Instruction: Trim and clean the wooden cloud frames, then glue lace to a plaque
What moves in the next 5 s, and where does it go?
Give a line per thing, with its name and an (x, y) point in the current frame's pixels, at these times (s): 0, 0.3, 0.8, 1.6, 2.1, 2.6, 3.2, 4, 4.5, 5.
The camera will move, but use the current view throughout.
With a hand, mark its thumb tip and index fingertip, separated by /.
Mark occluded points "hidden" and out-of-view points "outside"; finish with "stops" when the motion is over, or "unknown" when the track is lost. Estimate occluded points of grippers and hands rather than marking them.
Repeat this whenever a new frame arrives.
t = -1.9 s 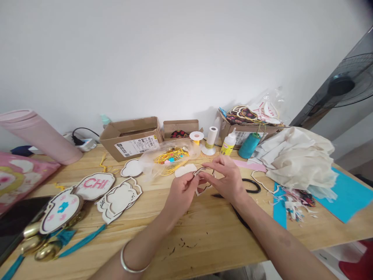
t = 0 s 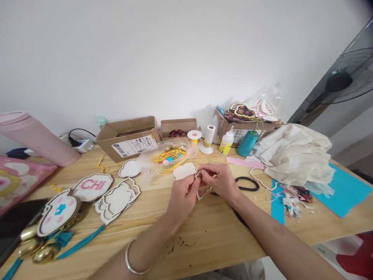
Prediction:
cloud-shaped wooden outline frame: (203, 185) (202, 183) (200, 168) (201, 173) (203, 173) (206, 183) (206, 183) (205, 173) stops
left hand: (201, 179)/(204, 191) (202, 176)/(203, 186) (199, 175)/(203, 167) (200, 175)/(206, 178) (202, 182)/(207, 171) (208, 179)/(211, 188) (204, 176)/(213, 179) (196, 173)/(200, 169) (200, 177)/(202, 186) (200, 179)/(205, 184)
right hand: (204, 173)/(197, 177) (202, 169)/(195, 167) (202, 169)/(203, 169) (203, 167)/(200, 172) (209, 173)/(211, 182) (211, 174)/(209, 181) (206, 175)/(205, 181) (265, 173)/(272, 177) (201, 171)/(195, 170) (204, 174)/(198, 173)

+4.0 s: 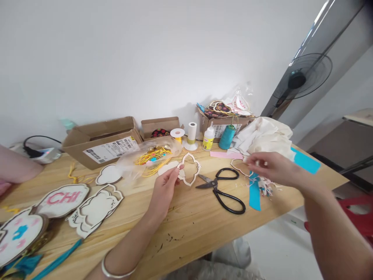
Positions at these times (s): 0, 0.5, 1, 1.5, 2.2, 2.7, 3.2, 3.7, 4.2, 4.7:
cloud-shaped wooden outline frame: (189, 170) (187, 171) (189, 171) (190, 174) (191, 175) (191, 173) (190, 173) (185, 169) (191, 169) (182, 166)
left hand: (180, 171)/(184, 166) (183, 173)/(186, 182) (184, 175)/(190, 180) (183, 173)/(184, 186) (185, 175)/(186, 189) (185, 176)/(187, 189) (183, 174)/(188, 184) (181, 174)/(183, 182) (187, 176)/(189, 185) (174, 169)/(179, 183)
right hand: (241, 162)/(247, 165) (185, 168)/(179, 168) (188, 170)/(182, 171) (184, 171)/(179, 169) (188, 172)/(182, 173) (189, 172)/(183, 174) (188, 166)/(180, 152) (185, 169)/(186, 168) (191, 171)/(194, 177) (197, 165)/(197, 170)

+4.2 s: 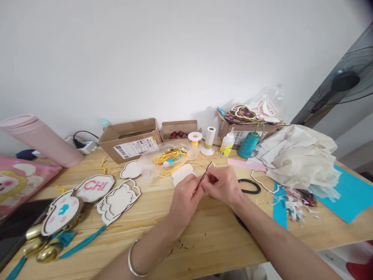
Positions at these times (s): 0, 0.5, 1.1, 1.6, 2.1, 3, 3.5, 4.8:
cloud-shaped wooden outline frame: (207, 176) (198, 171) (207, 176) (207, 177) (209, 182) (208, 192) (209, 195) (206, 187)
left hand: (202, 182)/(204, 192) (190, 174)/(194, 188) (198, 174)/(200, 181) (197, 175)/(199, 180) (199, 178)/(204, 183) (204, 183)/(208, 186) (204, 185)/(208, 188) (200, 181)/(205, 185)
right hand: (207, 178)/(210, 185) (214, 172)/(214, 177) (284, 180)/(300, 192) (303, 191)/(313, 201) (206, 166)/(200, 161) (203, 179)/(199, 181) (206, 179)/(205, 185) (210, 171)/(209, 177)

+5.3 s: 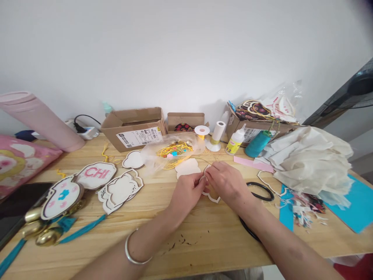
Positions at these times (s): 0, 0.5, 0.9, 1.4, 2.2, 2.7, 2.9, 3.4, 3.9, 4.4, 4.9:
cloud-shaped wooden outline frame: (212, 184) (212, 185) (211, 183) (212, 182) (209, 188) (209, 187) (208, 182) (212, 185) (210, 184) (206, 176) (208, 177)
left hand: (208, 177)/(211, 187) (207, 179)/(210, 186) (205, 177)/(208, 179) (210, 176)/(207, 178) (205, 177)/(210, 177) (205, 177)/(210, 178) (205, 175)/(207, 175) (208, 177)/(211, 177) (206, 176)/(209, 177) stops
right hand: (208, 174)/(209, 178) (216, 165)/(215, 172) (236, 171)/(235, 176) (276, 183)/(274, 181) (207, 173)/(204, 180) (207, 172)/(201, 175) (207, 169)/(199, 164) (208, 173)/(203, 176) (209, 169)/(200, 170) (201, 169)/(203, 171) (204, 168)/(207, 175)

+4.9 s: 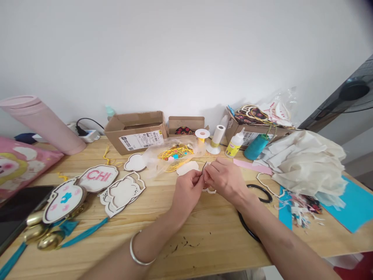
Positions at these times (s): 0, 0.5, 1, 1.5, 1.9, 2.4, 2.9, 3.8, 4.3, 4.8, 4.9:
cloud-shaped wooden outline frame: (210, 179) (210, 180) (213, 181) (209, 176) (207, 172) (206, 177) (207, 181) (206, 181) (202, 180) (196, 177) (197, 177)
left hand: (208, 175)/(208, 178) (207, 175)/(207, 178) (210, 176)/(209, 180) (205, 171)/(203, 171) (203, 172)/(203, 169) (204, 172)/(207, 173) (206, 174)/(209, 178) (204, 172)/(207, 174) (203, 173)/(204, 184) (200, 172)/(200, 184) (200, 172)/(200, 183)
right hand: (206, 170)/(209, 177) (214, 164)/(214, 173) (211, 165)/(213, 172) (249, 165)/(247, 170) (304, 191)/(299, 194) (200, 165)/(196, 167) (201, 168)/(197, 172) (201, 166)/(195, 168) (203, 176)/(199, 176) (200, 171)/(194, 170) (200, 171)/(194, 170)

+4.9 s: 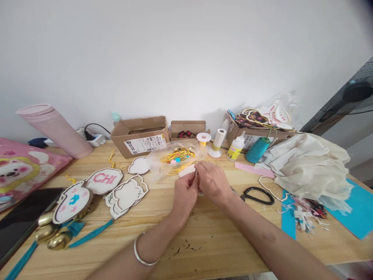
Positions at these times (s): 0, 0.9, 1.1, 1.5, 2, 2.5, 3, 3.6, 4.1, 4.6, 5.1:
cloud-shaped wooden outline frame: (198, 180) (205, 178) (200, 174) (204, 175) (205, 178) (201, 180) (206, 182) (202, 181) stops
left hand: (202, 175)/(202, 186) (202, 171)/(203, 172) (195, 170)/(198, 169) (198, 171)/(200, 168) (204, 177)/(205, 173) (201, 177)/(204, 183) (205, 180)/(207, 181) (204, 181)/(204, 184) (203, 181)/(201, 184) (204, 178)/(204, 177) (204, 179)/(205, 177)
right hand: (202, 174)/(196, 173) (215, 157)/(211, 164) (245, 161)/(246, 168) (306, 200)/(320, 213) (203, 171)/(198, 164) unknown

